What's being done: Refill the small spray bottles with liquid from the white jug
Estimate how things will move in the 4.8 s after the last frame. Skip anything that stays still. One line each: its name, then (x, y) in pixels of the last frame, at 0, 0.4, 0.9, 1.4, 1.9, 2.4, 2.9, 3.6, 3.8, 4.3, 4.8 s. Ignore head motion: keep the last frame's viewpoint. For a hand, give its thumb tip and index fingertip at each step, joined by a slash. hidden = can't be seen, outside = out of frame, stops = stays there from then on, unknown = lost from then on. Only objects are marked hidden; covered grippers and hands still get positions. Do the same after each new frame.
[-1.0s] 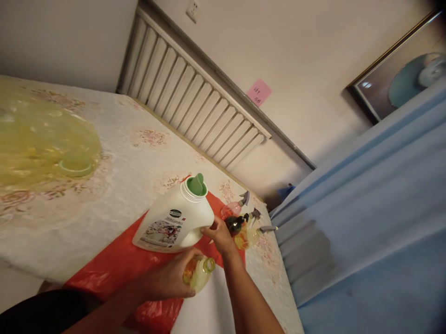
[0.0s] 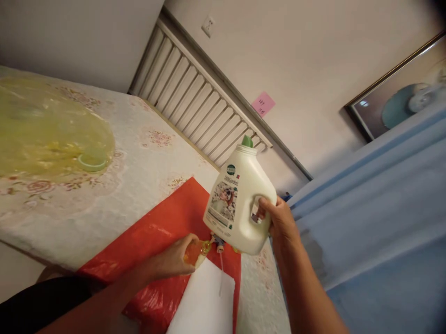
white detergent jug with green spout: (240, 199) (260, 272) (265, 297) (268, 301) (268, 300) (269, 299) (269, 298) (271, 296) stops
clear yellow spray bottle: (198, 254) (196, 243) stops
right hand: (257, 199)/(262, 204) (279, 256)/(281, 265) (282, 276)/(278, 287) (277, 277)/(275, 287) (274, 274)/(273, 281) (274, 272)/(277, 281) (274, 270)/(275, 279) (273, 268)/(276, 279) (273, 267)/(275, 278) (274, 266)/(277, 277) (273, 265)/(278, 275)

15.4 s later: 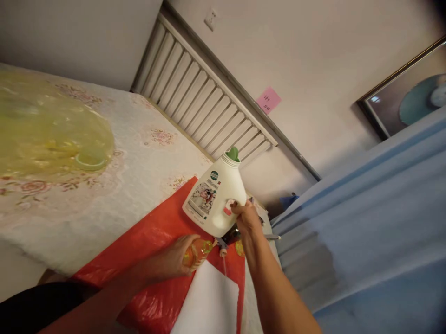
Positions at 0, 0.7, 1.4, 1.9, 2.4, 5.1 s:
white detergent jug with green spout: (216, 197) (198, 204) stops
grey and peach trigger spray head with tube: (221, 245) (230, 238) (237, 233) (284, 229) (226, 241) (221, 245)

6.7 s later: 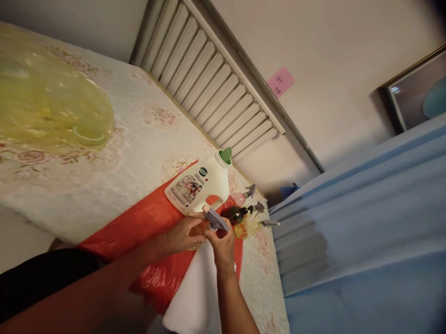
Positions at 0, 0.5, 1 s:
right hand: (207, 229)/(214, 222) (216, 226)/(222, 211) (220, 225)/(217, 222)

